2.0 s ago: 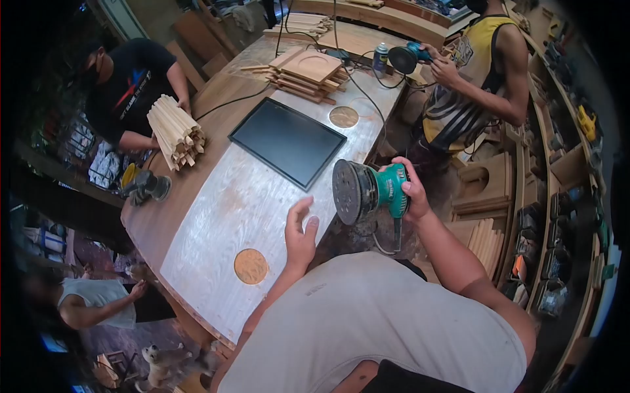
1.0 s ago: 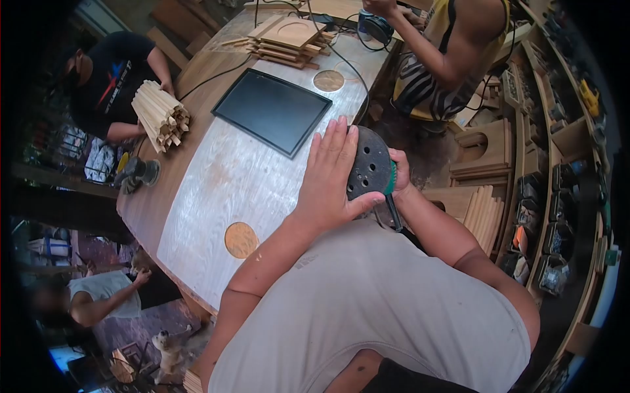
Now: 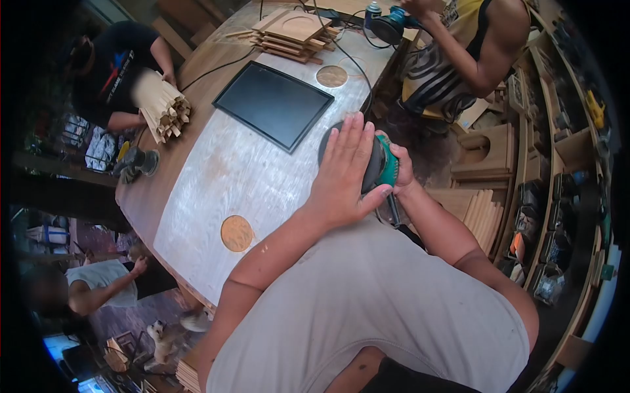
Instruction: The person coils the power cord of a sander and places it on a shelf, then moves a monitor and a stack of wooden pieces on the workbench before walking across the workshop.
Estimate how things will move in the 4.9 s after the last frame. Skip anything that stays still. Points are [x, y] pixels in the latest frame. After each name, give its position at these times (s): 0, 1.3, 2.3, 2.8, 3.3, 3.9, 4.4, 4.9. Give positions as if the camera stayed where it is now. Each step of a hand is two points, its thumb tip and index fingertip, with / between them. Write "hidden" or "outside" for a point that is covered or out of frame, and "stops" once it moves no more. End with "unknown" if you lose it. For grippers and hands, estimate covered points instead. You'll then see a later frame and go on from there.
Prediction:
green corded orbital sander: [372, 162] [313, 164] [258, 193] [243, 194] [257, 184] [257, 183] [276, 185] [281, 184]
left hand: [387, 185]/[368, 122] [323, 188]/[278, 146] [226, 189]/[231, 176] [225, 193]/[228, 187] [244, 181]/[240, 175] [240, 169]/[233, 171] [276, 104]/[261, 109] [316, 47]/[300, 50]
right hand: [393, 142]/[375, 131] [337, 139]/[314, 138] [273, 168]/[266, 167] [258, 173]/[258, 174] [280, 171]/[278, 168] [424, 213]/[425, 211] [442, 221]/[442, 223] [440, 219]/[441, 223]

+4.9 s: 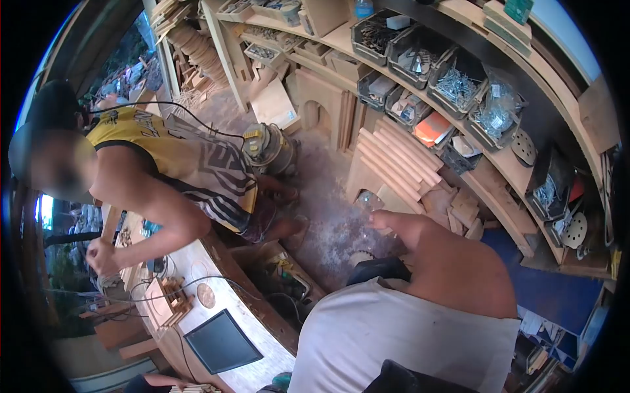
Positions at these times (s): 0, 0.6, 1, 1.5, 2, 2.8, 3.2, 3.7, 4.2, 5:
green corded orbital sander: [278, 384] [281, 382] [282, 383] [278, 389] [277, 391] outside stops
left hand: [179, 333]/[180, 335] [138, 259]/[137, 264] [137, 247]/[136, 252] [138, 254]/[136, 258] [261, 389]/[259, 389] outside outside outside outside outside
right hand: [368, 224]/[373, 221] [392, 105]/[393, 107] [461, 71]/[460, 68] [460, 72]/[460, 67] [458, 59]/[463, 62] outside outside outside outside outside

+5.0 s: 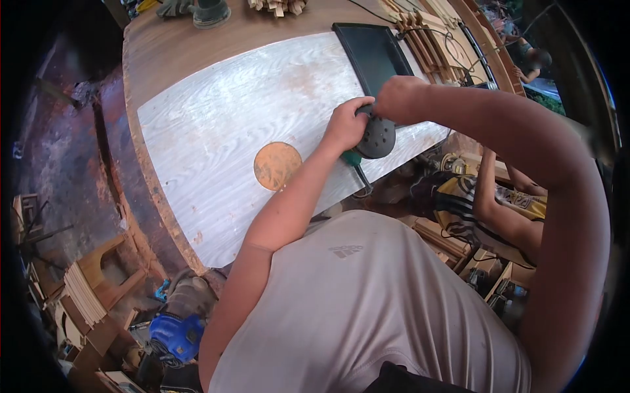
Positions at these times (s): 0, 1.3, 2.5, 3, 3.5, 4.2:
left hand: [364, 112]/[371, 97] [369, 110]/[379, 101] [372, 109]/[384, 104] [366, 117]/[376, 106] stops
right hand: [397, 111]/[397, 110] [396, 118]/[397, 118] [401, 123]/[401, 121] [403, 132]/[404, 131] [400, 143]/[403, 145] [403, 136]/[405, 137]

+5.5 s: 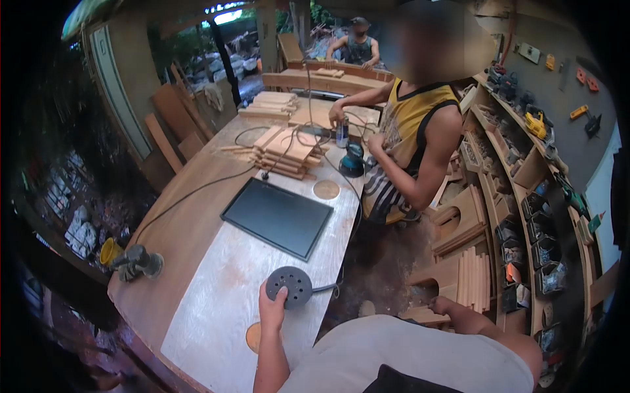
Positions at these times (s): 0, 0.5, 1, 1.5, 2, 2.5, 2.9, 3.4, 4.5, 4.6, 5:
left hand: [286, 288]/[274, 276] [280, 285]/[271, 275] [283, 287]/[271, 275] [281, 287]/[269, 275] [280, 286]/[269, 274] [280, 284]/[272, 274] [275, 274]/[267, 261] [291, 270]/[279, 260] [275, 283]/[265, 271] [276, 283]/[265, 271] [268, 276]/[267, 266]
right hand: [428, 305]/[431, 307] [421, 302]/[421, 302] [407, 298]/[412, 300] [411, 302]/[412, 304] [411, 300]/[413, 301] [419, 294]/[414, 294] [452, 287]/[451, 288] [542, 247]/[537, 250] [326, 305]/[316, 287] [324, 298]/[316, 281] [316, 291]/[308, 278]

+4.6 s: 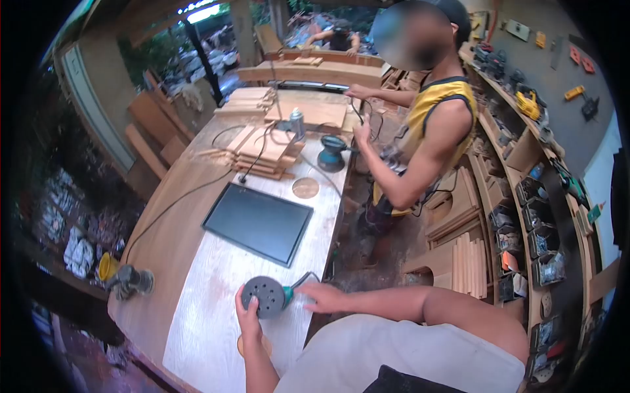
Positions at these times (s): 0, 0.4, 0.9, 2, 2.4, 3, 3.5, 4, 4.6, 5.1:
green corded orbital sander: [267, 297] [266, 294] [248, 315] [232, 322] [234, 321] [233, 320] [234, 320] [234, 302] [254, 259] [247, 268]
left hand: [256, 296]/[245, 284] [247, 289]/[246, 278] [233, 318]/[249, 310] [225, 319]/[212, 317] [224, 320]/[212, 319] [223, 320]/[211, 317] [222, 321]/[209, 314] [224, 321]/[208, 317] [223, 318]/[212, 316] [223, 326]/[210, 329]
right hand: [306, 306]/[297, 289] [299, 298]/[290, 285] [272, 325]/[281, 318] [245, 324]/[259, 325] [243, 322]/[259, 323] [246, 324]/[261, 324] [314, 302]/[321, 298] [314, 129]/[316, 125] [251, 1]/outside [240, 3]/[237, 4]

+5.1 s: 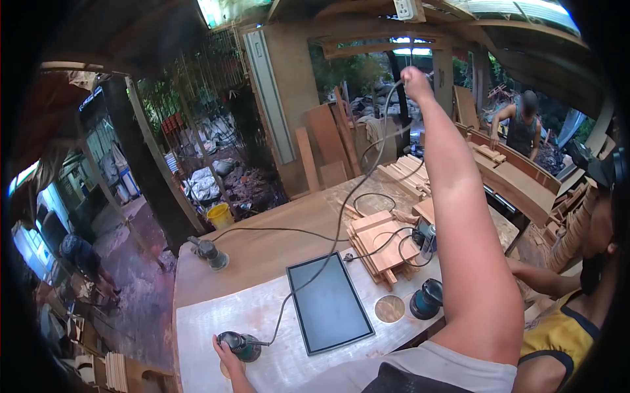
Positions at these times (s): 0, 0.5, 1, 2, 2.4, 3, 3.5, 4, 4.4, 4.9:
green corded orbital sander: [240, 346] [229, 343] [219, 349] [199, 342] [212, 345] [182, 346] [184, 344] [198, 347] [190, 343] [196, 342]
left hand: [223, 341]/[216, 333] [226, 339]/[216, 330] [227, 351]/[226, 335] [201, 335]/[188, 328] [210, 339]/[198, 330] [188, 340]/[179, 330] [211, 348]/[213, 336] [181, 343]/[188, 339] [176, 337]/[181, 340] [183, 334]/[188, 333]
right hand: [404, 67]/[402, 67] [337, 148]/[334, 144] [225, 294]/[218, 284] [253, 340]/[251, 328] [235, 338]/[234, 325] [264, 344]/[270, 341] [217, 354]/[221, 351] [228, 297]/[228, 289] [214, 324]/[219, 328] [226, 329]/[231, 337]

